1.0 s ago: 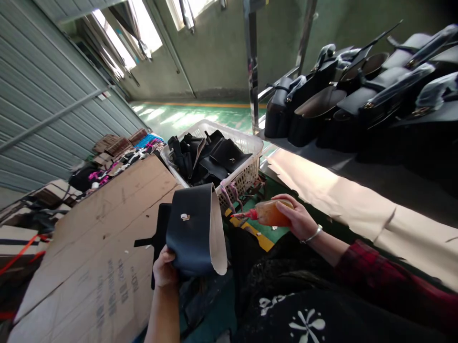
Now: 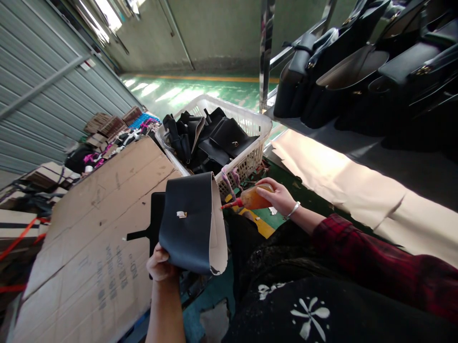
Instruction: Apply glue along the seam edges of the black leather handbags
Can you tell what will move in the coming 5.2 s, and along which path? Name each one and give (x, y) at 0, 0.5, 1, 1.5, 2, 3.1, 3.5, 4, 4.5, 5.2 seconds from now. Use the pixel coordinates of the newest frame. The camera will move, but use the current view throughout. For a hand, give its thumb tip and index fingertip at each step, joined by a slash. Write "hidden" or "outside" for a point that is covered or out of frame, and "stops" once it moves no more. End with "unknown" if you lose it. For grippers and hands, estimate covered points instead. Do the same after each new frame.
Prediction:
orange glue bottle with red nozzle: (254, 198) (254, 205) (253, 196) (256, 210) (254, 201) (259, 212) (260, 232) (265, 223) (264, 241) (264, 240)
left hand: (165, 256)/(165, 250) (165, 256)/(165, 250) (166, 256)/(163, 253) (166, 256)/(166, 250) (167, 255)/(167, 249) (167, 254)/(169, 242) (168, 254)/(170, 245) (169, 253)/(172, 243) stops
right hand: (256, 190)/(257, 187) (256, 195)/(257, 192) (254, 187)/(257, 186) (256, 200)/(258, 198) (257, 191)/(259, 191) (261, 202)/(262, 200) (261, 218)/(261, 215) (267, 211)/(266, 209) (263, 227)/(263, 224) (263, 226)/(264, 224)

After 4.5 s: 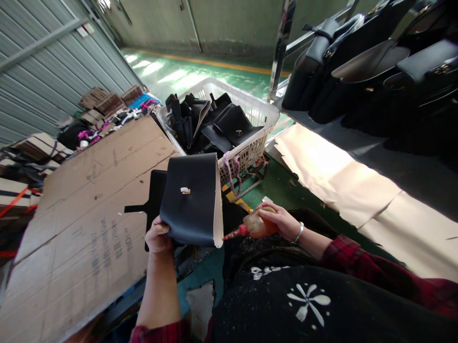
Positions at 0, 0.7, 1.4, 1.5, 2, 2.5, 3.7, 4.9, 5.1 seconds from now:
black leather handbag: (188, 202) (189, 202) (185, 202) (181, 204) (183, 204) (179, 205) (171, 194) (177, 194) (178, 197)
orange glue bottle with red nozzle: (258, 225) (258, 224) (243, 225) (240, 219) (235, 216) (237, 223) (276, 202) (262, 185) (259, 185)
left hand: (165, 229)/(168, 221) (166, 228)/(170, 219) (183, 222)/(179, 217) (185, 228)/(182, 214) (178, 202)/(183, 199) (156, 193)/(174, 198) (142, 217)/(143, 206) (182, 213)/(186, 207) (185, 217)/(187, 209)
right hand: (259, 211)/(258, 210) (259, 211)/(259, 210) (246, 207)/(230, 212) (246, 202)/(231, 206) (241, 199)/(226, 202) (243, 203)/(230, 206) (286, 187)/(274, 188) (266, 174)/(266, 173) (262, 175)/(263, 175)

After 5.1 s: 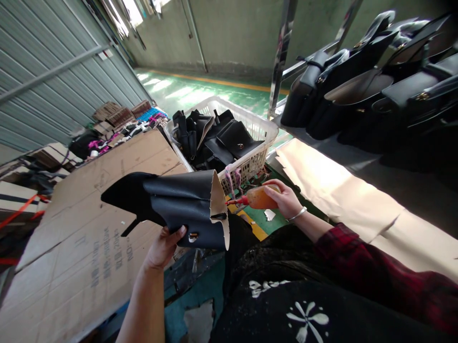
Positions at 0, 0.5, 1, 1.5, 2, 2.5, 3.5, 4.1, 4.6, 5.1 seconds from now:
black leather handbag: (182, 208) (181, 211) (181, 212) (181, 212) (182, 213) (182, 214) stops
orange glue bottle with red nozzle: (260, 197) (260, 199) (257, 194) (261, 207) (260, 201) (261, 206) (261, 206) (263, 214) (263, 211) (262, 210)
right hand: (263, 188)/(264, 188) (264, 189)/(265, 189) (262, 184)/(263, 184) (263, 195)/(263, 196) (265, 191)/(265, 192) (265, 196)/(265, 197) (264, 195)/(265, 196) (266, 202)/(266, 203) stops

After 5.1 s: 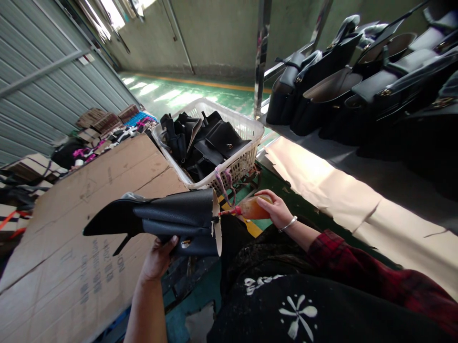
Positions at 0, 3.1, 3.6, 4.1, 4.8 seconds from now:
black leather handbag: (173, 222) hidden hidden (195, 248) (184, 240)
orange glue bottle with red nozzle: (253, 208) (257, 219) (267, 237) (262, 240) (248, 239)
right hand: (257, 199)/(257, 198) (260, 206)/(260, 206) (265, 216)/(254, 228) (263, 216)/(250, 228) (249, 217)/(236, 229)

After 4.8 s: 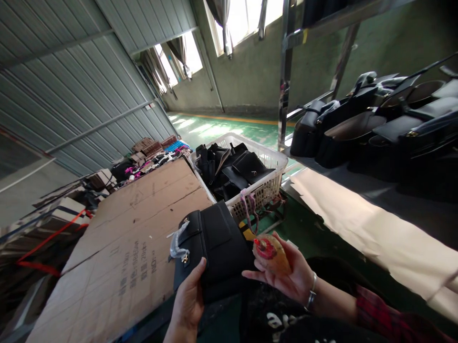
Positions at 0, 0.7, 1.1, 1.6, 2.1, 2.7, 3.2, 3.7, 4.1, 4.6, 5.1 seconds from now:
orange glue bottle with red nozzle: (273, 255) (282, 225) (275, 213) (271, 209) (272, 216) (270, 210) (275, 222) (272, 215) (275, 227) (278, 243) (278, 231)
right hand: (274, 235)/(261, 244) (286, 212)/(286, 215) (278, 202)/(279, 204) (274, 198)/(275, 200) (274, 204)/(276, 206) (272, 199)/(275, 202) (276, 209)/(278, 212) (274, 204)/(276, 207) (276, 213)/(278, 217) (278, 227)/(279, 230) (282, 218)/(283, 221)

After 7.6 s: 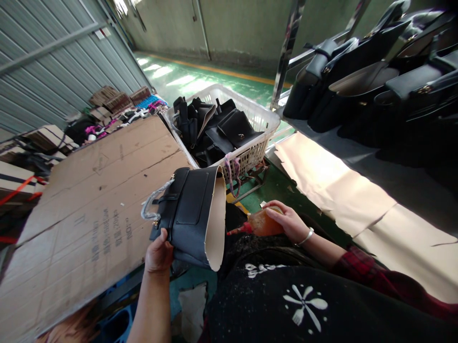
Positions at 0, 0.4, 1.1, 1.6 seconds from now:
orange glue bottle with red nozzle: (263, 223) (260, 206) (262, 224) (262, 223)
right hand: (267, 208)/(266, 209) (266, 194)/(266, 196) (265, 211)/(264, 211) (266, 209)/(265, 210)

